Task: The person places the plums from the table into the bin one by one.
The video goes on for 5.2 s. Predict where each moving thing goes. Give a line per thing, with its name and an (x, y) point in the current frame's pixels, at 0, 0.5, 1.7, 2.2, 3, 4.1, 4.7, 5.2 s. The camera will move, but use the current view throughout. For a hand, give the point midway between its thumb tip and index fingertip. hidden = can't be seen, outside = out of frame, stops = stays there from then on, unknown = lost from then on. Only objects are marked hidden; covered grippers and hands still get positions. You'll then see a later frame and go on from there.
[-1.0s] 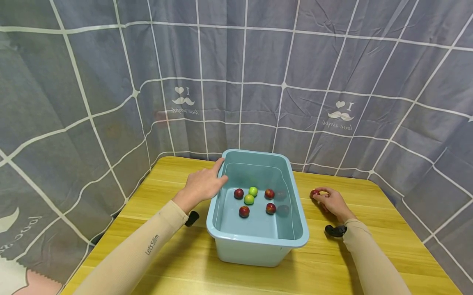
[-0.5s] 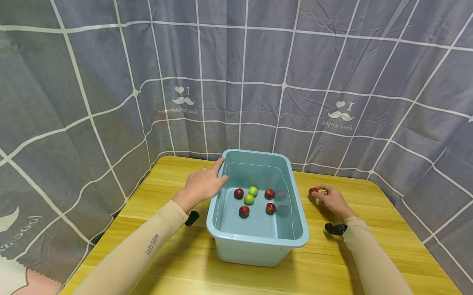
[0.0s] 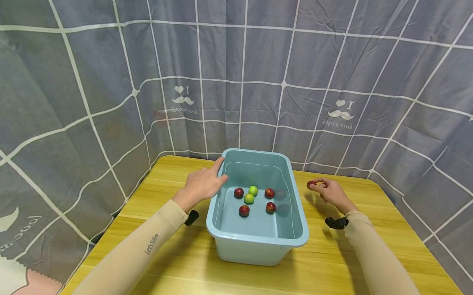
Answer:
dark red plum: (310, 184) (310, 179) (304, 162) (300, 157) (284, 154) (264, 160) (263, 163) (264, 166)
right hand: (309, 185) (308, 179) (302, 164) (297, 158) (281, 156) (261, 163) (258, 166) (259, 170)

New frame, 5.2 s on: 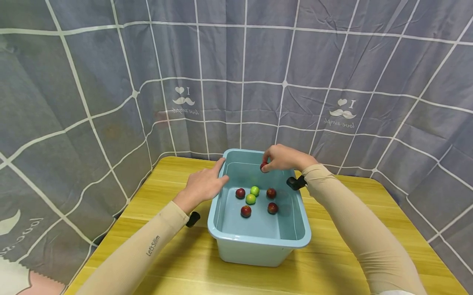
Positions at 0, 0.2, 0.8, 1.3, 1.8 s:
dark red plum: (265, 166) (265, 167) (274, 218) stops
right hand: (260, 170) (261, 169) (262, 167) (267, 167) (273, 167)

